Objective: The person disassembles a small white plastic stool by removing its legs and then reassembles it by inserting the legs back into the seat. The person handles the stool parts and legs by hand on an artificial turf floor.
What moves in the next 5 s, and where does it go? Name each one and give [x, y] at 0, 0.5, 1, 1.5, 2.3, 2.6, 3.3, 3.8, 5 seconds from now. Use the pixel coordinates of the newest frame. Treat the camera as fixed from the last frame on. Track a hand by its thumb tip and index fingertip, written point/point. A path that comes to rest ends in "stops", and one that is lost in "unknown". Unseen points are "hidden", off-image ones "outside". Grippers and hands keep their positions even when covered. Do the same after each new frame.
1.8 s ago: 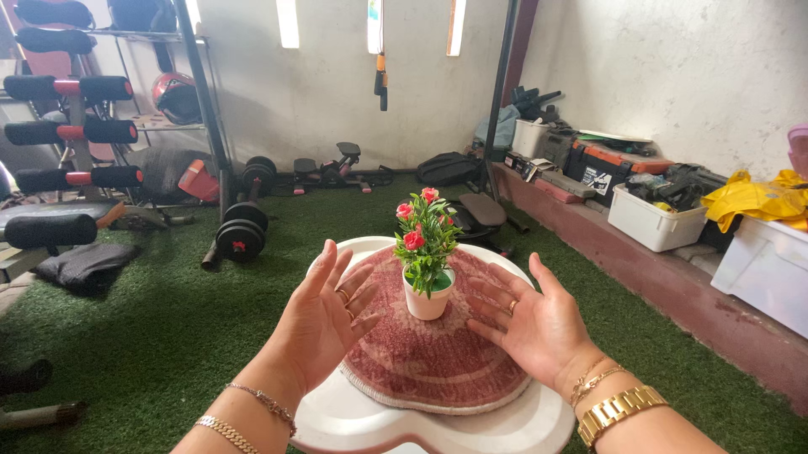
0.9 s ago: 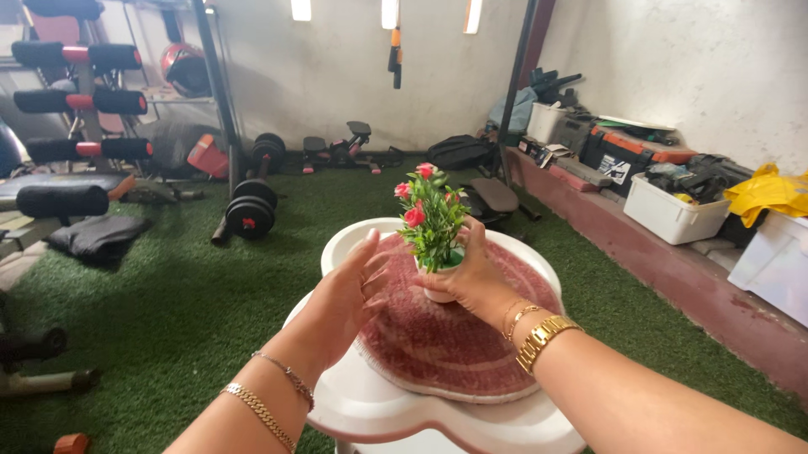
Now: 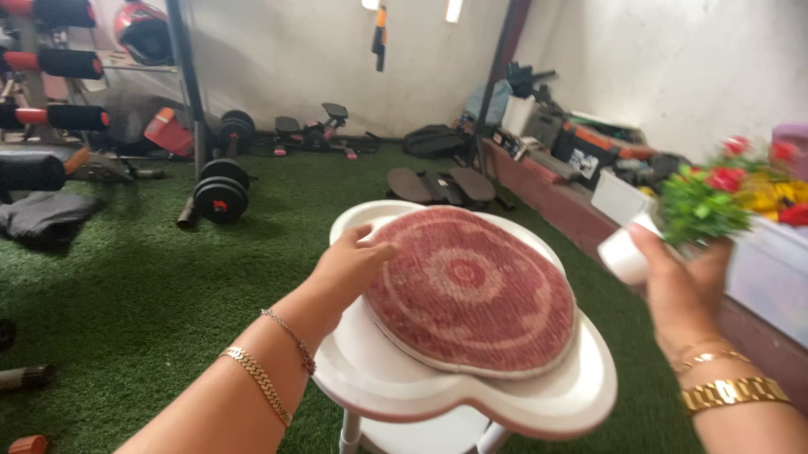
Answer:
small potted plant with red flowers: [682, 224] outside hidden hidden hidden hidden hidden outside hidden
round red mat with grey underside: [467, 288] [450, 321] [483, 367] [481, 308] [639, 261] [682, 420] outside stops
white clover-shaped stool seat: [457, 315] [457, 315] [457, 315] [457, 315] [457, 315] [440, 327] [447, 346] outside outside
white round stool shelf with legs: [423, 431] [423, 431] [423, 431] [423, 431] hidden hidden outside [525, 446] outside
left hand: [400, 246]/[372, 227] [370, 313]/[318, 281] [389, 331]/[379, 318] [385, 287]/[382, 260] [353, 248]/[333, 229] [308, 299]/[272, 298] [304, 342]/[309, 335] outside outside
right hand: [634, 233]/[689, 213] [627, 375]/[638, 357] [540, 295]/[542, 278] [627, 322]/[610, 318] [699, 309]/[686, 287] [651, 397]/[644, 375] outside/[489, 439] [582, 428]/[586, 417] outside

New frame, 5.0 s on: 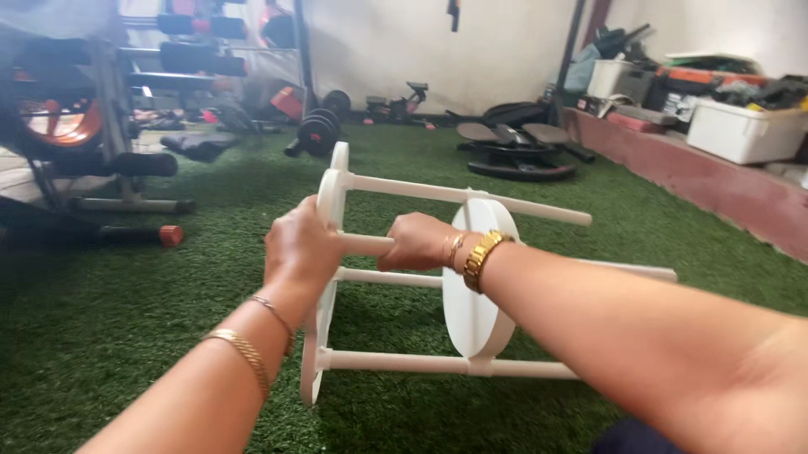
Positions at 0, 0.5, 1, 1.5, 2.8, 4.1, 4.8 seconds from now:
white round stool shelf with legs: [480, 280] [479, 270] [480, 273] [476, 271] [479, 278] [487, 265] [498, 270]
white plastic leg tube: [404, 248] [412, 245] [413, 236] [400, 244] [401, 237] [424, 181] [426, 194]
left hand: [330, 220]/[320, 205] [323, 216]/[309, 213] [325, 202]/[306, 197] [328, 221]/[304, 205] [354, 236]/[307, 193] [325, 160]/[307, 159] [352, 145]/[321, 141]
right hand: [380, 264]/[397, 262] [378, 244]/[390, 252] [379, 233]/[394, 242] [350, 256]/[368, 253] [342, 253]/[360, 250] [368, 169]/[376, 165] [390, 372]/[389, 335]

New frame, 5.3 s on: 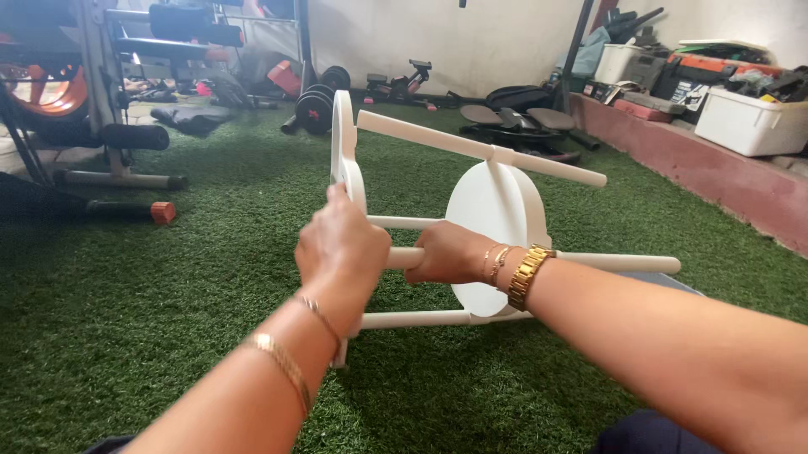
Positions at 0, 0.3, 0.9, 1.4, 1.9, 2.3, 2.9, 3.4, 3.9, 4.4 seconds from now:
white clover-shaped stool seat: [345, 221] [343, 224] [339, 237] [352, 178] [346, 198] [311, 214] [354, 213] [341, 226] [373, 232] [373, 232]
white round stool shelf with legs: [496, 237] [506, 238] [504, 254] [528, 257] [508, 245] [493, 236] [516, 275] [507, 272] [524, 280] [524, 280]
white plastic leg tube: [423, 135] [433, 135] [431, 156] [469, 124] [442, 129] [396, 217] [432, 251] [433, 247] [563, 241] [754, 320]
white plastic leg tube: hidden [559, 239] [581, 251] [600, 260] [578, 201] [560, 151] [602, 210] [585, 206] [605, 210] [605, 210]
left hand: [367, 231]/[342, 205] [353, 212]/[329, 181] [335, 186]/[321, 159] [322, 185]/[313, 142] [318, 265]/[286, 201] [468, 246]/[448, 212] [506, 284]/[481, 286] [508, 256]/[482, 254] [493, 156]/[515, 166] [373, 44]/[368, 77]
right hand: [409, 277]/[426, 274] [406, 252]/[411, 248] [431, 262]/[433, 250] [520, 187]/[542, 129] [493, 173]/[531, 161] [478, 223]/[509, 196] [511, 288]/[545, 252] [512, 287]/[539, 247] [576, 247]/[547, 221] [753, 336]/[751, 334]

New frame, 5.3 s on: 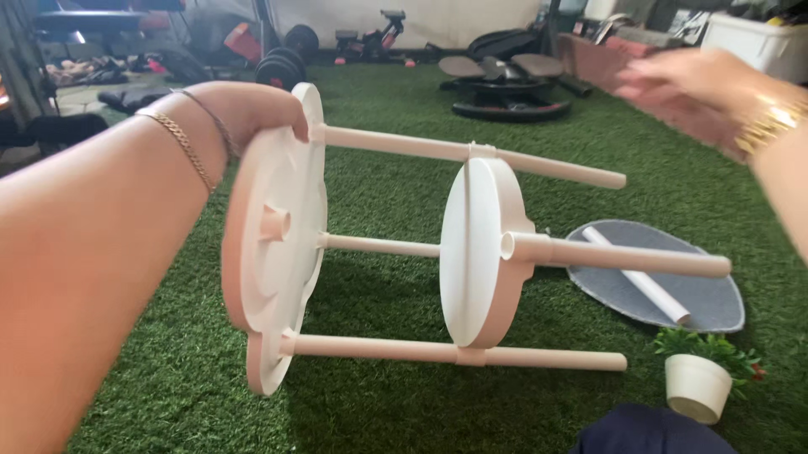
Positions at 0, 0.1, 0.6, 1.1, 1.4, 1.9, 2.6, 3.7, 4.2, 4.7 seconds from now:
white clover-shaped stool seat: [278, 240] [279, 244] [294, 209] [277, 252] [284, 247] [291, 244] [292, 246] [278, 225] [243, 226] [294, 198]
white round stool shelf with legs: [482, 252] [483, 256] [496, 226] [485, 230] [481, 248] [485, 229] [474, 243] [473, 232] [447, 201] [492, 260]
white plastic leg tube: [562, 170] [561, 173] [592, 171] [641, 167] [639, 191] [635, 235] hidden [599, 240] [633, 211] [678, 259]
left hand: [308, 131]/[303, 132] [298, 139]/[301, 142] [308, 159]/[299, 120] [289, 106]/[280, 132] [291, 156]/[283, 154] [289, 162]/[254, 135] [282, 121]/[254, 63] [440, 225]/[425, 210] [392, 178]/[386, 158] [454, 243]/[439, 220]
right hand: [637, 70]/[626, 76] [556, 63]/[542, 74] [383, 127]/[402, 122] [374, 162]/[392, 161] [352, 206]/[381, 205] [348, 182]/[364, 186] [367, 227]/[382, 190] [530, 245]/[538, 244] [602, 227]/[604, 219] [651, 230]/[659, 230]

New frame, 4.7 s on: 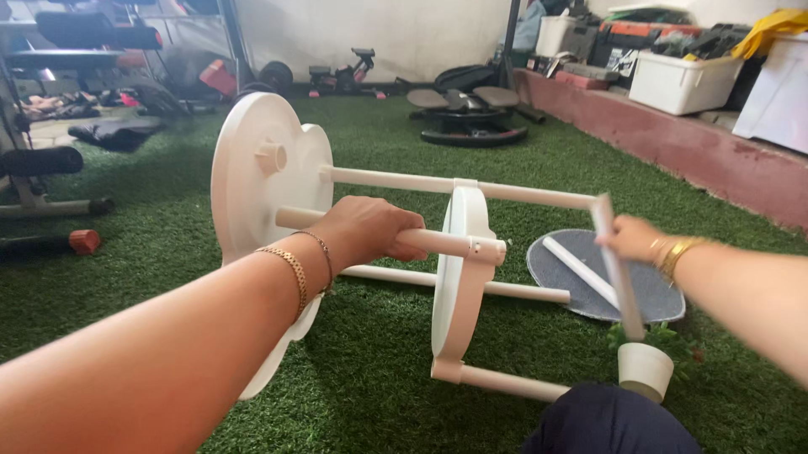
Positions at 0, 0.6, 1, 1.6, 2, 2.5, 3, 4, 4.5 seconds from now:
white clover-shaped stool seat: [271, 227] [301, 209] [252, 258] [241, 202] [269, 231] [254, 267] [276, 235] [268, 260] [265, 285]
white round stool shelf with legs: [461, 277] [476, 275] [450, 282] [447, 246] [459, 244] [450, 251] [453, 242] [460, 254] [469, 229]
white plastic leg tube: [617, 265] [645, 275] [645, 275] [645, 275] hidden hidden hidden hidden hidden
left hand: [422, 261]/[408, 241] [435, 269]/[424, 245] [306, 107]/[275, 103] [228, 112]/[225, 98] [285, 218]/[250, 185] [280, 163]/[278, 168] [290, 206]/[291, 193] [300, 151]/[288, 153] [322, 167]/[292, 161]
right hand: [598, 242]/[605, 242] [627, 230]/[640, 223] [505, 131]/[505, 131] [402, 157]/[411, 151] [374, 167]/[387, 160] [368, 200]/[382, 196] [362, 203]/[367, 202] [346, 208]/[371, 212] [342, 197]/[359, 192]

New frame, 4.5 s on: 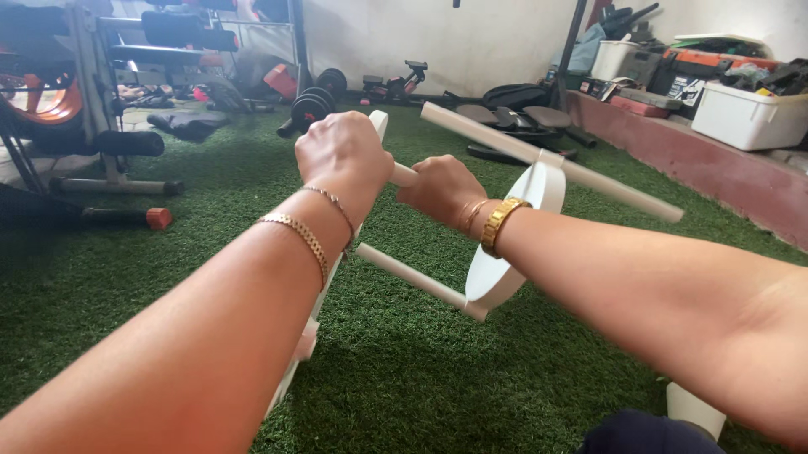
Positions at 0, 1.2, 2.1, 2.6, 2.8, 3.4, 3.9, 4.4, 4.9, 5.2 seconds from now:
white clover-shaped stool seat: [331, 265] [346, 244] [259, 254] [230, 300] [245, 301] stops
white round stool shelf with legs: [515, 237] [611, 170] [582, 211] [498, 246] [481, 267] [458, 276] [454, 281] [450, 291] [448, 292] [455, 287]
left hand: [387, 162]/[360, 154] [377, 127]/[346, 118] [305, 252]/[328, 250] [293, 360]/[293, 332] [408, 287]/[400, 255] [400, 233]/[410, 228] [346, 194]/[237, 148] [442, 282]/[418, 271] [466, 303]/[445, 308] [474, 285]/[450, 258]
right hand: [398, 193]/[414, 190] [419, 171]/[433, 168] [474, 136]/[489, 146] [414, 163]/[428, 170] [376, 198]/[393, 207] [483, 240]/[491, 193] [494, 267]/[498, 262] [493, 290]/[507, 286] [492, 289]/[500, 279] [497, 286]/[509, 276]

